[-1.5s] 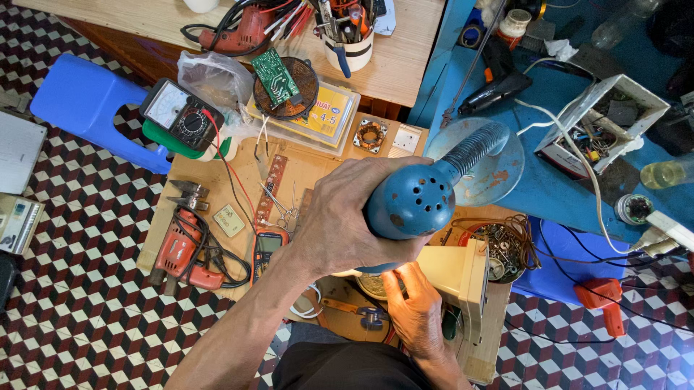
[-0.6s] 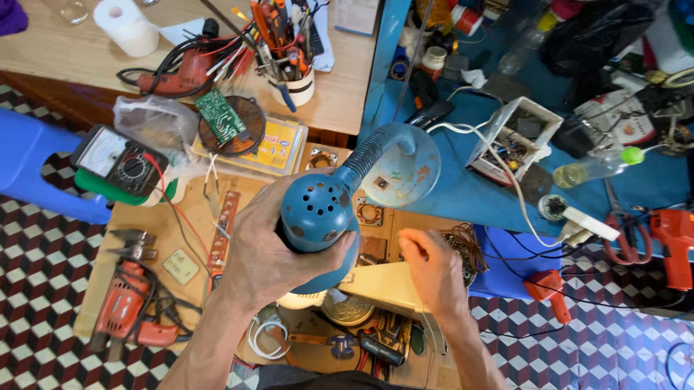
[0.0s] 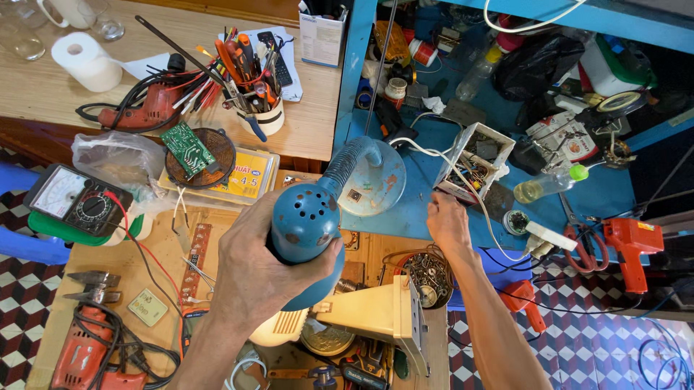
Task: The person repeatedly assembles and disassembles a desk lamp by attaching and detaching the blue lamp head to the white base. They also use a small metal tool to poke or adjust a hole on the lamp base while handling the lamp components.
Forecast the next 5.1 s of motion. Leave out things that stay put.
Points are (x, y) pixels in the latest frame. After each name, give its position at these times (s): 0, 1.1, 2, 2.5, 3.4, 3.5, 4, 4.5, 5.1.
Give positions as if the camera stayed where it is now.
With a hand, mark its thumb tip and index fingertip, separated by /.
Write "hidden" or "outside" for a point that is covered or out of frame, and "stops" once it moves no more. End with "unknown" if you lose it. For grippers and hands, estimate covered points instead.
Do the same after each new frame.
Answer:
blue gooseneck desk lamp: (309, 227) (313, 258) (322, 274) (329, 274) (324, 275) (325, 273) (332, 302) (333, 290) (328, 273)
white vented plastic motor cover: (278, 325) (278, 325) (280, 311) (277, 303) (273, 303) (273, 303) (273, 304) (276, 302) (273, 307)
left hand: (337, 248)/(310, 202) (333, 279)/(313, 229) (312, 329)/(259, 270) (306, 329)/(258, 270) (310, 324)/(257, 270) (309, 324)/(257, 270) (315, 320)/(257, 270) (306, 324)/(254, 272) (304, 330)/(261, 274)
right hand: (427, 201)/(430, 192) (329, 304)/(316, 217) (316, 298)/(333, 246) (332, 290)/(348, 247) (325, 292)/(343, 251) (326, 291)/(346, 249) (334, 325)/(349, 275) (329, 307)/(352, 265) (327, 293)/(345, 244)

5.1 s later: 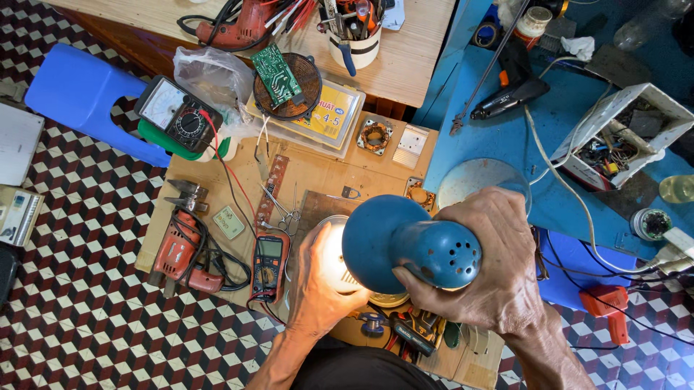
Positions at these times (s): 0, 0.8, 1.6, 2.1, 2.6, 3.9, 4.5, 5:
blue gooseneck desk lamp: (409, 247) (410, 219) (443, 216) (444, 212) (460, 201) (397, 245) (417, 216) (492, 97)
white vented plastic motor cover: (336, 260) (346, 272) (340, 262) (340, 258) (340, 263) (344, 260) (349, 256) (342, 256)
left hand: (364, 288)/(328, 224) (352, 304)/(349, 222) (349, 282)/(354, 245) (356, 276)/(357, 241) (348, 292)/(339, 217) (356, 299)/(347, 221) (352, 294)/(342, 215) (345, 294)/(336, 214)
right hand: (402, 267)/(437, 219) (409, 236)/(446, 189) (413, 237)/(456, 185) (415, 231)/(460, 185) (438, 217)/(488, 175) (402, 265)/(434, 219) (425, 229)/(475, 181) (522, 70)/(554, 39)

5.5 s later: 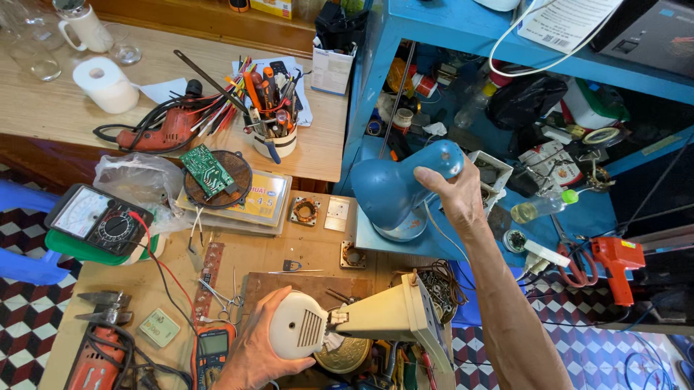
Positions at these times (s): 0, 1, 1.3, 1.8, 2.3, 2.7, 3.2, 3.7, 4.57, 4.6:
blue gooseneck desk lamp: (403, 184) (394, 197) stops
white vented plastic motor cover: (297, 325) (312, 319) (314, 323) (312, 309) (312, 309) (312, 309) (312, 309) (312, 309) (305, 302) (304, 302)
metal tweezers: hidden hidden hidden hidden hidden hidden hidden (333, 266) (326, 300) (326, 299)
left hand: (309, 364)/(287, 284) (321, 360)/(287, 283) (318, 353)/(284, 291) (271, 261)/(269, 266) (303, 272)/(304, 273) (305, 279)/(305, 276) (293, 276)/(293, 268) (266, 268)/(276, 255) (318, 342)/(294, 264) (319, 341)/(295, 265)
right hand: (418, 173)/(425, 162) (495, 352)/(474, 353) outside/(413, 373) (356, 355)/(357, 340) outside outside/(399, 389) outside (328, 300)/(337, 267) (314, 308)/(318, 297) (313, 307)/(317, 297)

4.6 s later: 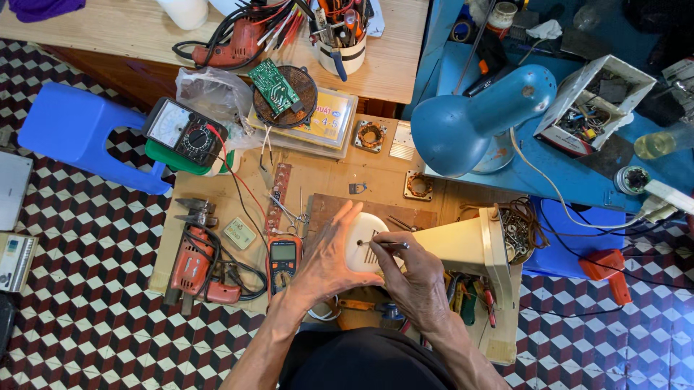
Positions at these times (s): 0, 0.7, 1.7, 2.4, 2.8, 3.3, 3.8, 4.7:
cream plastic stand with motor: (464, 243) (464, 243) (464, 243) (464, 243) (464, 243) (464, 243) (466, 248) (465, 264)
metal tweezers: (388, 244) (368, 269) (428, 248) (403, 256) (395, 253) (397, 252) (509, 240) (491, 264)
right hand: (374, 250)/(379, 240) (365, 268)/(360, 256) (407, 250)/(409, 239) (400, 258)/(406, 231) (391, 253)/(394, 243) (395, 253)/(395, 240) (499, 251)/(516, 236) (471, 311)/(481, 235)

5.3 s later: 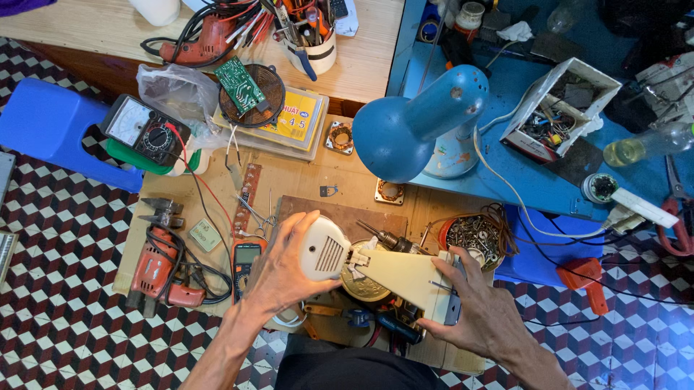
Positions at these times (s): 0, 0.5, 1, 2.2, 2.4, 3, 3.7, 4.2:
white vented plastic motor cover: (323, 249) (323, 251) (324, 249) (199, 239) (204, 242) (231, 250) (316, 269) (333, 267)
cream plastic stand with motor: (412, 277) (404, 280) (407, 280) (397, 273) (394, 271) (399, 272) (400, 272) (405, 272)
metal tweezers: (442, 287) (432, 305) (436, 298) (440, 284) (440, 282) stops
left hand: (335, 285)/(314, 210) (337, 280)/(333, 216) (338, 281)/(337, 222) (227, 254)/(151, 219) (236, 262)/(156, 219) (263, 282)/(185, 219) (334, 317)/(320, 232) (350, 315)/(323, 224)
right hand: (424, 329)/(435, 254) (415, 337)/(425, 260) (419, 336)/(429, 262) (409, 326)/(434, 254) (408, 322)/(434, 249) (413, 309)/(437, 247) (414, 297)/(436, 249) (414, 298)/(436, 250)

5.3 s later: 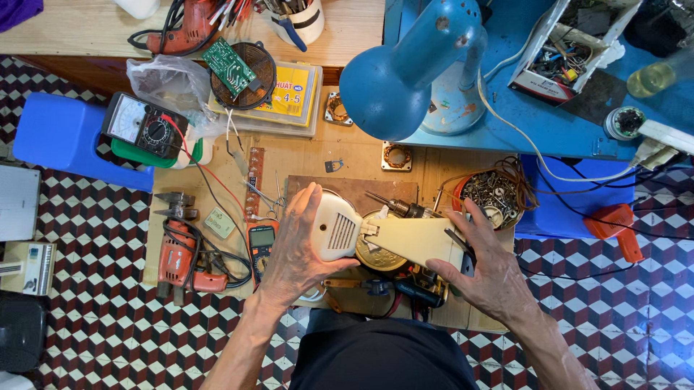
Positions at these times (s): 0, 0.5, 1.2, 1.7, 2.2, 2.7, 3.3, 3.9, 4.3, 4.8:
blue gooseneck desk lamp: (408, 71) (408, 71) (408, 71) (408, 71) (408, 71) (411, 65) (374, 134) (350, 184) (356, 197) (397, 238)
white vented plastic motor cover: (334, 227) (317, 224) (321, 229) (326, 220) (330, 217) (330, 222) (329, 223) (317, 229) (315, 228) (327, 225)
cream plastic stand with motor: (418, 239) (407, 236) (406, 231) (429, 217) (429, 217) (429, 217) (429, 217) (429, 217) (429, 217) hidden
metal tweezers: (458, 241) (459, 246) (460, 243) (489, 193) (534, 88) hidden hidden (493, 100) stops
left hand: (354, 270)/(316, 189) (336, 264)/(291, 192) (338, 260)/(297, 194) (342, 247)/(296, 185) (347, 246)/(301, 183) (347, 260)/(302, 190) stops
right hand: (432, 266)/(453, 214) (435, 267)/(451, 220) (435, 259)/(453, 212) (474, 201)/(487, 171) (534, 106)/(540, 82) (458, 61)/outside (434, 125)/(379, 83) (413, 167)/(353, 142) (414, 172)/(356, 155) (448, 208)/(395, 197)

